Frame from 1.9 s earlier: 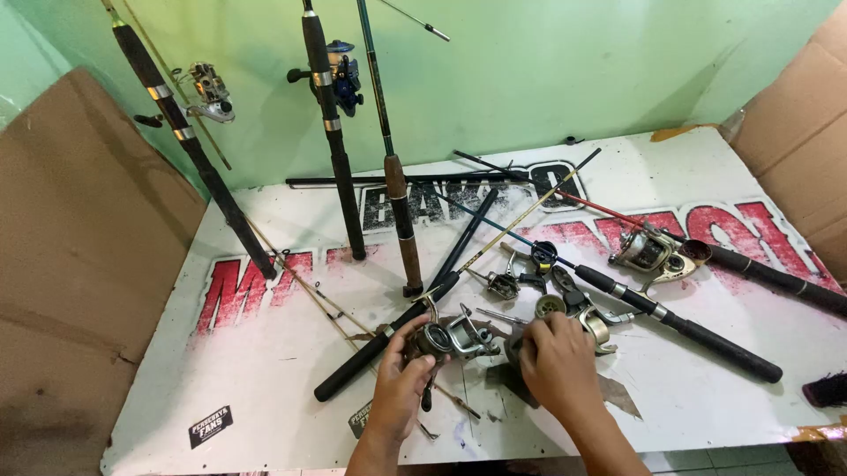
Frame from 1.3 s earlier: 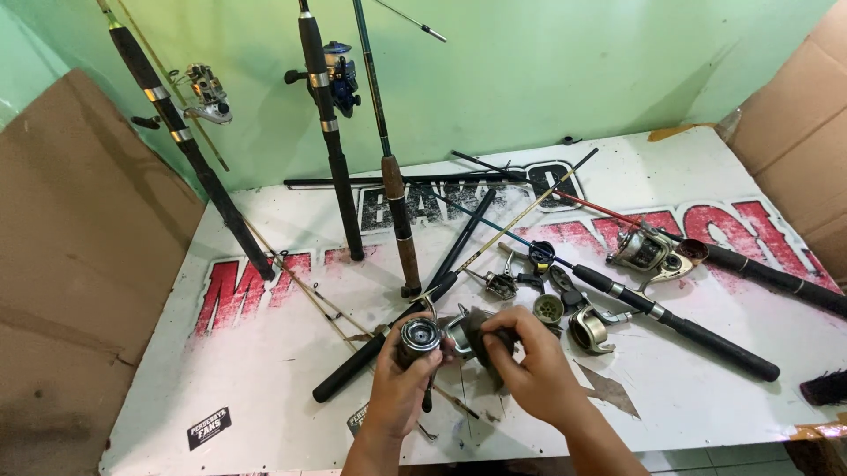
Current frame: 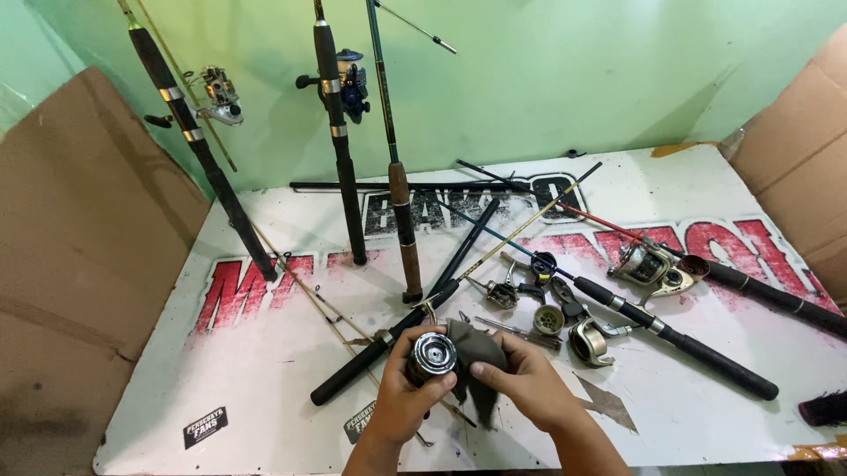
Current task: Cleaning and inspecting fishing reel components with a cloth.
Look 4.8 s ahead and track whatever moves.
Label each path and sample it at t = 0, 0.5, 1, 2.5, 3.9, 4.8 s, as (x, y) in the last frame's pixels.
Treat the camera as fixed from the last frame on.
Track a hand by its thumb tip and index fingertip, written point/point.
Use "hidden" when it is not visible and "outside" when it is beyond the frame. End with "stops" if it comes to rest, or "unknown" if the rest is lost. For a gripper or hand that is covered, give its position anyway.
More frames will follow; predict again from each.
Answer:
gray cleaning cloth: (479, 361) (474, 365) (477, 344) (472, 336) stops
left hand: (449, 382)/(441, 333) (445, 370)/(431, 325) (457, 373)/(444, 324) (445, 371)/(445, 339) (445, 367)/(425, 334) (435, 352)/(441, 334)
right hand: (478, 369)/(481, 362) (486, 369)/(472, 362) (472, 367)/(463, 358) (484, 357)/(458, 336) (478, 354)/(461, 355) (476, 365)/(463, 363)

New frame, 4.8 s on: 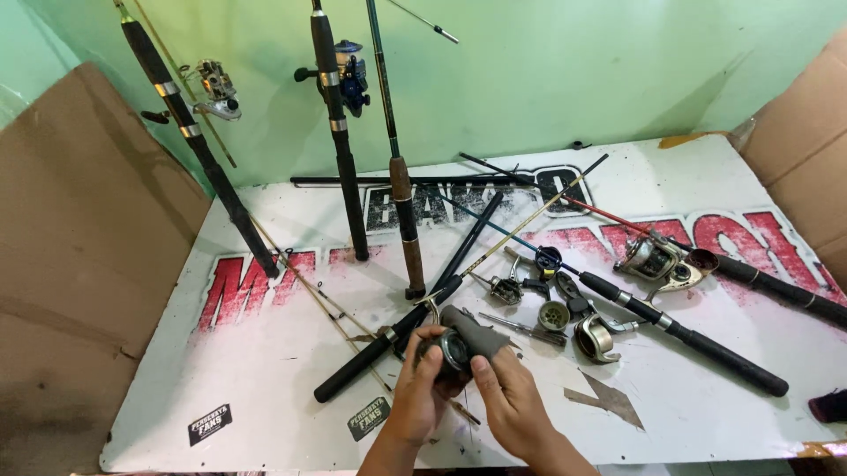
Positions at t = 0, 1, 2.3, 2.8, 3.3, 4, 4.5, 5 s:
dark and silver spinning reel: (446, 354) (442, 352) (442, 345) (439, 344) (439, 343) (441, 344) (439, 340) (434, 336)
left hand: (436, 350)/(442, 332) (418, 347)/(433, 330) (421, 348)/(436, 320) (419, 346)/(435, 324) (420, 346)/(434, 323) (424, 347)/(436, 326) (428, 348)/(429, 322) (428, 345)/(424, 316)
right hand: (478, 363)/(464, 361) (474, 365)/(456, 352) (477, 366)/(462, 372) (475, 377)/(461, 374) (474, 374)/(459, 372) (477, 375)/(461, 375) (479, 376)/(466, 382) (472, 378)/(459, 377)

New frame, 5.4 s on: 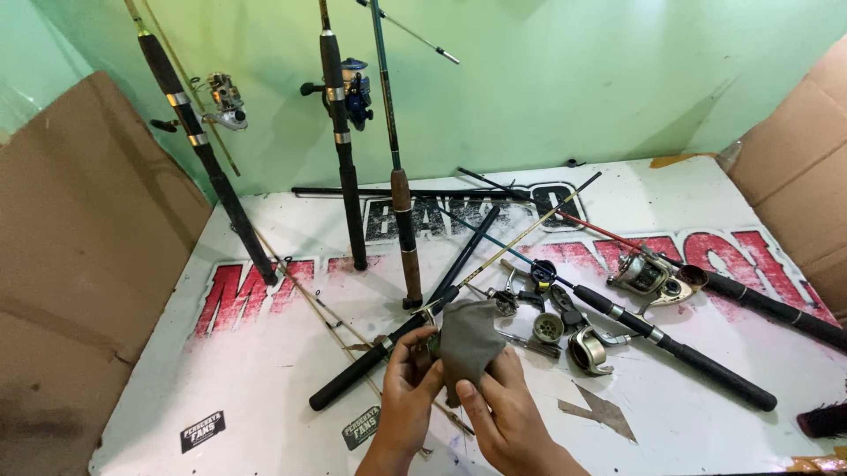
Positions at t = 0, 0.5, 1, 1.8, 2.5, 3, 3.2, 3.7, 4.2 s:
gray cleaning cloth: (467, 341) (466, 343) (462, 346) (463, 345) (472, 340) (474, 342) (477, 342) (473, 357) (474, 347)
left hand: (445, 363)/(436, 332) (447, 370)/(433, 332) (446, 364)/(429, 330) (451, 373)/(432, 335) (453, 386)/(437, 342) (453, 386)/(434, 343) (457, 387)/(436, 342) (437, 368)/(417, 328) (433, 367)/(426, 331)
right hand: (463, 385)/(447, 390) (463, 383)/(447, 364) (459, 385)/(450, 395) (459, 380)/(455, 399) (473, 361)/(458, 338) (479, 358)/(462, 346) (482, 358)/(462, 360) (477, 379)/(462, 383) (475, 373)/(456, 361)

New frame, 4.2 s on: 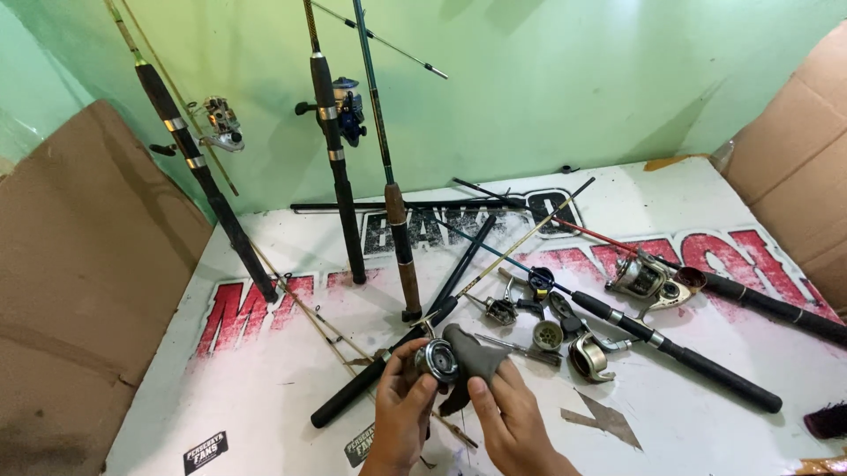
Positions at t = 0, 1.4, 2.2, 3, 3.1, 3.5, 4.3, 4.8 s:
left hand: (433, 379)/(426, 343) (420, 372)/(439, 356) (441, 387)/(436, 349) (445, 383)/(423, 344) (453, 392)/(429, 353) (448, 385)/(422, 347) (456, 396)/(435, 357) (445, 385)/(422, 347)
right hand: (474, 385)/(456, 373) (470, 385)/(450, 382) (475, 386)/(462, 383) (476, 395)/(465, 412) (478, 383)/(462, 387) (470, 396)/(458, 400) (461, 397)/(458, 411) (469, 406)/(453, 407)

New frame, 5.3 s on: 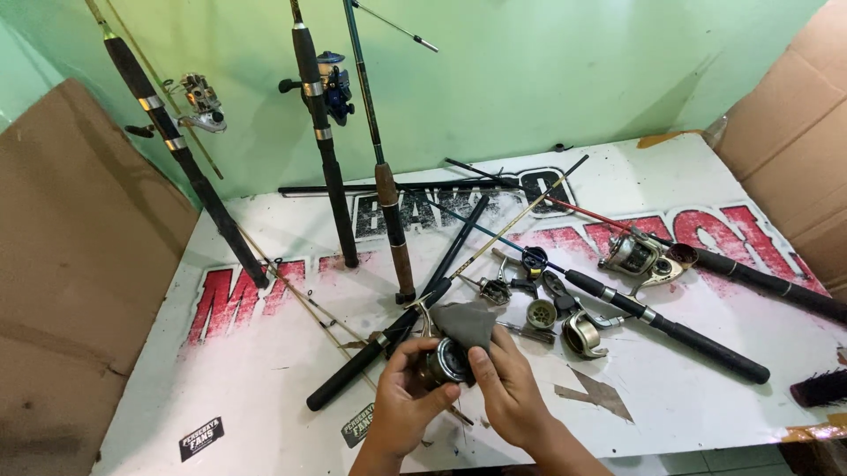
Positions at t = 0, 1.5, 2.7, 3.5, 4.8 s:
dark and silver spinning reel: (442, 364) (417, 351) (418, 343) stops
gray cleaning cloth: (464, 327) (455, 343) (457, 349) (452, 343) (459, 341)
left hand: (457, 392)/(436, 345) (439, 369)/(418, 331) (435, 364)/(416, 327) (434, 360)/(416, 326) (432, 354)/(416, 323)
right hand: (474, 351)/(449, 334) (462, 381)/(440, 378) (463, 377)/(445, 391) (455, 378)/(439, 375) (459, 369)/(444, 363)

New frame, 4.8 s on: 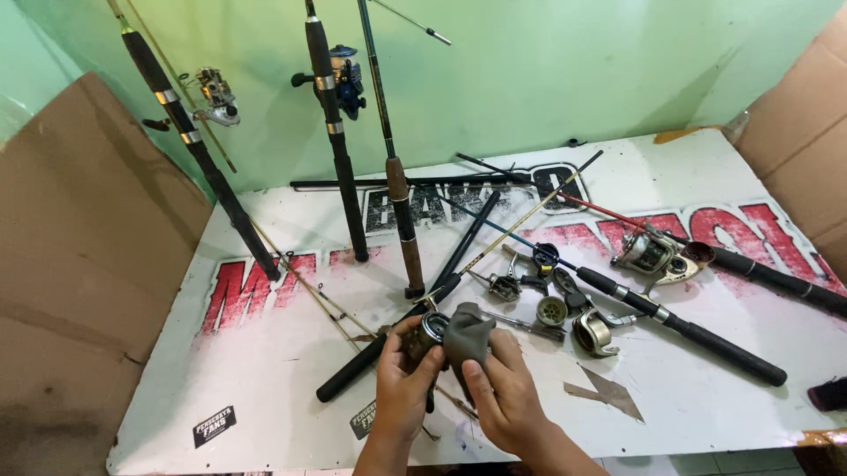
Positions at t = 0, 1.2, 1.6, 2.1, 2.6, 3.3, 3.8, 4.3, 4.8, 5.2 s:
dark and silver spinning reel: (426, 337) (427, 340) (429, 340) (439, 346) (434, 355) (435, 356) (433, 343) stops
gray cleaning cloth: (466, 338) (469, 346) (467, 347) (486, 349) (465, 339) (468, 354) (470, 348) stops
left hand: (439, 351)/(424, 320) (443, 357)/(426, 321) (450, 359)/(425, 322) (446, 367)/(430, 330) (450, 375)/(444, 340) (446, 377)/(439, 339) (439, 363)/(428, 328) stops
right hand: (466, 366)/(451, 360) (473, 365)/(455, 354) (467, 366)/(449, 357) (495, 348)/(471, 353) (476, 364)/(454, 351) (481, 352)/(456, 344) (476, 377)/(456, 376) (479, 375)/(458, 365) (479, 372)/(459, 365) (476, 375)/(458, 375)

